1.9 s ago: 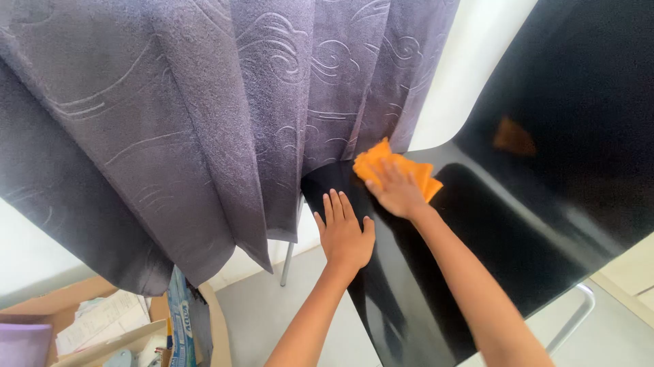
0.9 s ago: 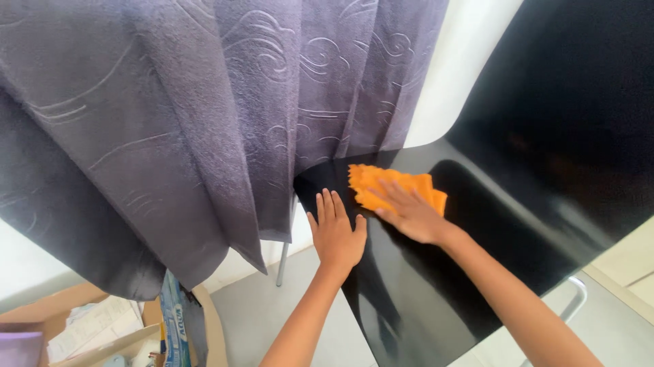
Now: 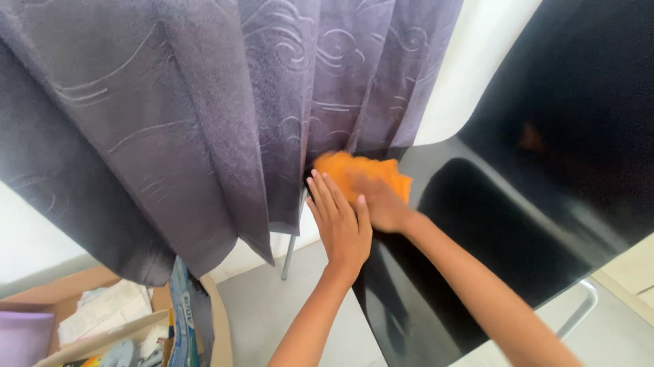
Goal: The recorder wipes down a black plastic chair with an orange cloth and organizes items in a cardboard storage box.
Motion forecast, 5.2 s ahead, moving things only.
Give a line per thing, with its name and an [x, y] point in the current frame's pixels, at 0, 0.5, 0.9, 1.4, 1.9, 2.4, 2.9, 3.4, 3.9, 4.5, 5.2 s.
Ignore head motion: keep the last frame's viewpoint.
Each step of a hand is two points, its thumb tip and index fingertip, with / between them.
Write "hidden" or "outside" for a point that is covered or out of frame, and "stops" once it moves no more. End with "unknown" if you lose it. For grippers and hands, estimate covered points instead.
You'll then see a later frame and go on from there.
orange cleaning cloth: [363, 177] [344, 193] [343, 171] [379, 163] [503, 186] [389, 221] [390, 216] [404, 220] [477, 254] [520, 262] [506, 255]
left hand: [361, 198]/[324, 174] [365, 199]/[330, 172] [358, 199]/[327, 172] [363, 200]/[334, 176] [363, 212]/[338, 190] [345, 203]/[342, 185] [329, 189]/[331, 194] [368, 199]/[364, 173] [371, 210]/[366, 182] [369, 210]/[365, 187] [363, 206]/[360, 186]
right hand: [352, 196]/[358, 173] [338, 217]/[328, 185] [331, 202]/[324, 175] [350, 174]/[357, 153] [463, 186]/[476, 168] [369, 253]/[363, 222] [370, 247]/[371, 212] [376, 247]/[382, 211] [444, 272]/[450, 237] [473, 264]/[482, 235] [479, 266]/[492, 236]

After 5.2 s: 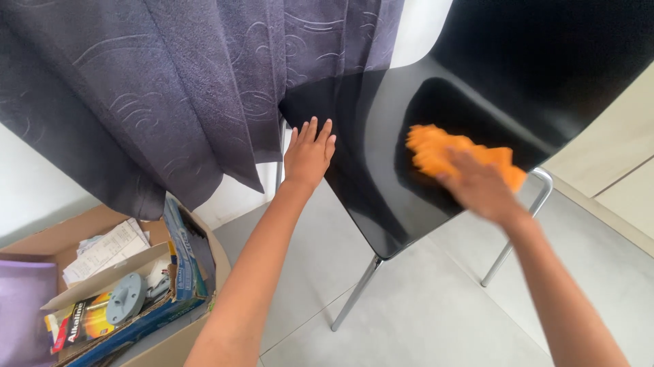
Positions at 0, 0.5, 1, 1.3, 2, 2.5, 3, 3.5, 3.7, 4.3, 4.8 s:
orange cleaning cloth: [463, 160] [435, 128] [449, 134] [380, 112] [397, 107] [428, 106] [374, 104] [316, 122] [313, 129] [374, 239] [423, 149]
left hand: [334, 137]/[329, 120] [327, 134]/[320, 120] [325, 115]/[313, 110] [317, 111]/[283, 97] [324, 127]/[306, 114] [319, 122]/[298, 115] [318, 120]/[294, 112] [321, 119]/[310, 96] [330, 129]/[329, 114] [337, 144]/[331, 125] [360, 149]/[340, 126]
right hand: [440, 172]/[451, 148] [400, 129]/[424, 113] [420, 146]/[430, 125] [358, 126]/[371, 106] [367, 114]/[383, 96] [393, 111]/[404, 97] [347, 110]/[361, 92] [309, 150]/[297, 125] [311, 154]/[300, 129] [380, 280]/[379, 280] [416, 189]/[411, 154]

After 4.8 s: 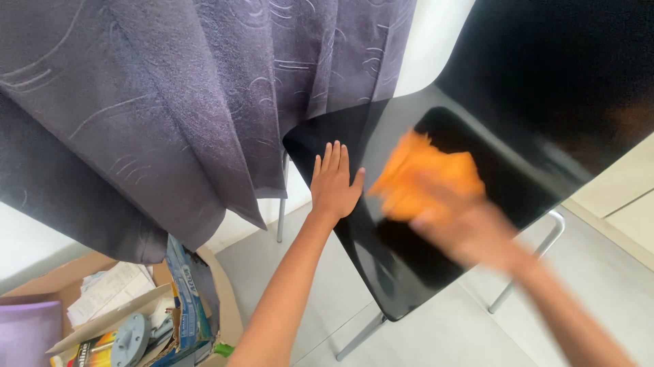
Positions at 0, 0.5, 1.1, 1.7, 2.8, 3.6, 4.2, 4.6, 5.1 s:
orange cleaning cloth: [427, 178] [490, 173] [582, 97] [637, 82] [560, 97] [536, 81] [570, 10] [484, 63] [437, 91]
left hand: [361, 169]/[341, 144] [357, 173]/[341, 148] [355, 170]/[339, 146] [355, 172]/[340, 148] [439, 181]/[417, 159] [419, 165]/[395, 138] [390, 155]/[371, 131] [388, 158]/[369, 133] [388, 158]/[367, 139]
right hand: [419, 223]/[414, 182] [466, 192]/[464, 168] [549, 128]/[547, 98] [588, 125]/[595, 89] [521, 134]/[531, 90] [513, 115]/[509, 81] [521, 56]/[532, 9] [471, 80]/[468, 49] [420, 112]/[417, 92]

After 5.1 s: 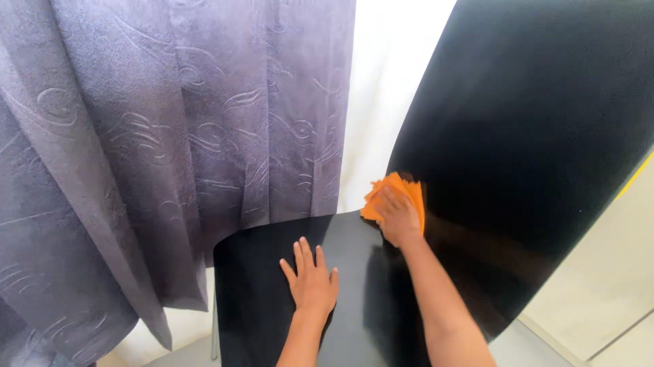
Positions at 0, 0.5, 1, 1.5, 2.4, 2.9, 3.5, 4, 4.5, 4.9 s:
orange cleaning cloth: [394, 203] [470, 96] [442, 115] [490, 131] [456, 204] [342, 268] [369, 233] [394, 224] [300, 313] [366, 279]
left hand: [334, 271]/[316, 247] [332, 273]/[316, 251] [332, 274]/[315, 251] [328, 269]/[311, 247] [333, 279]/[316, 243] [281, 258]/[275, 247] [263, 252]/[253, 245] [250, 250]/[249, 245] [229, 265]/[244, 269] [210, 272]/[232, 282]
right hand: [377, 222]/[376, 202] [435, 127]/[438, 92] [416, 149]/[413, 123] [463, 162]/[459, 135] [437, 235]/[430, 200] [311, 282]/[318, 258] [335, 237]/[348, 219] [398, 209]/[393, 204] [279, 350]/[286, 309] [344, 300]/[347, 296]

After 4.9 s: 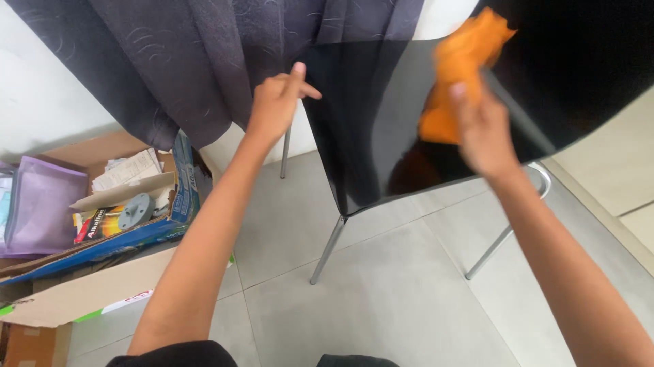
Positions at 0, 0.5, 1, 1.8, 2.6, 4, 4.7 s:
orange cleaning cloth: [463, 76] [399, 172] [384, 189] [476, 112] [408, 58] hidden outside
left hand: [301, 65]/[316, 87] [320, 97]/[326, 91] [351, 104]/[349, 87] [361, 100]/[351, 85] [346, 81]/[325, 64] outside outside
right hand: [439, 92]/[433, 103] [440, 181]/[430, 167] [373, 228]/[369, 192] [439, 134]/[455, 108] [380, 72]/[388, 52] unknown

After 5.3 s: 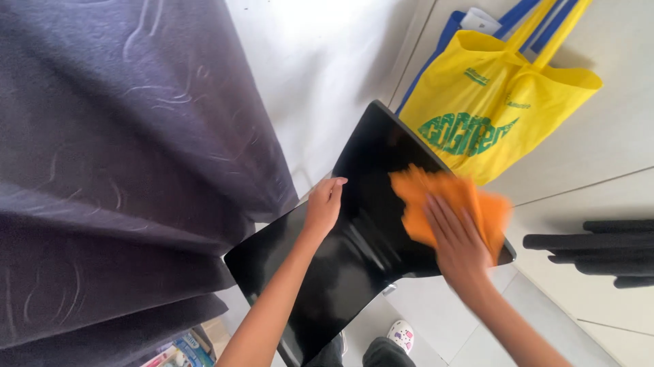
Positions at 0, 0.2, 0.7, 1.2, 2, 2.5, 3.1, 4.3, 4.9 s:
orange cleaning cloth: [450, 212] [453, 227] [383, 144] [391, 145] [343, 146] [348, 202] [389, 227] [471, 193] [365, 139]
left hand: [339, 181]/[344, 179] [346, 173]/[352, 172] [331, 179]/[337, 195] [343, 177]/[347, 180] [295, 197]/[301, 201] [304, 195]/[310, 199] [371, 162]/[367, 140] [394, 153]/[399, 116] [336, 147]/[322, 126]
right hand: [445, 244]/[429, 206] [437, 257]/[427, 216] [381, 173]/[366, 141] [384, 170]/[370, 139] [338, 162]/[329, 137] [353, 219]/[347, 208] [391, 238]/[380, 217] [476, 222]/[480, 183] [386, 166]/[369, 127]

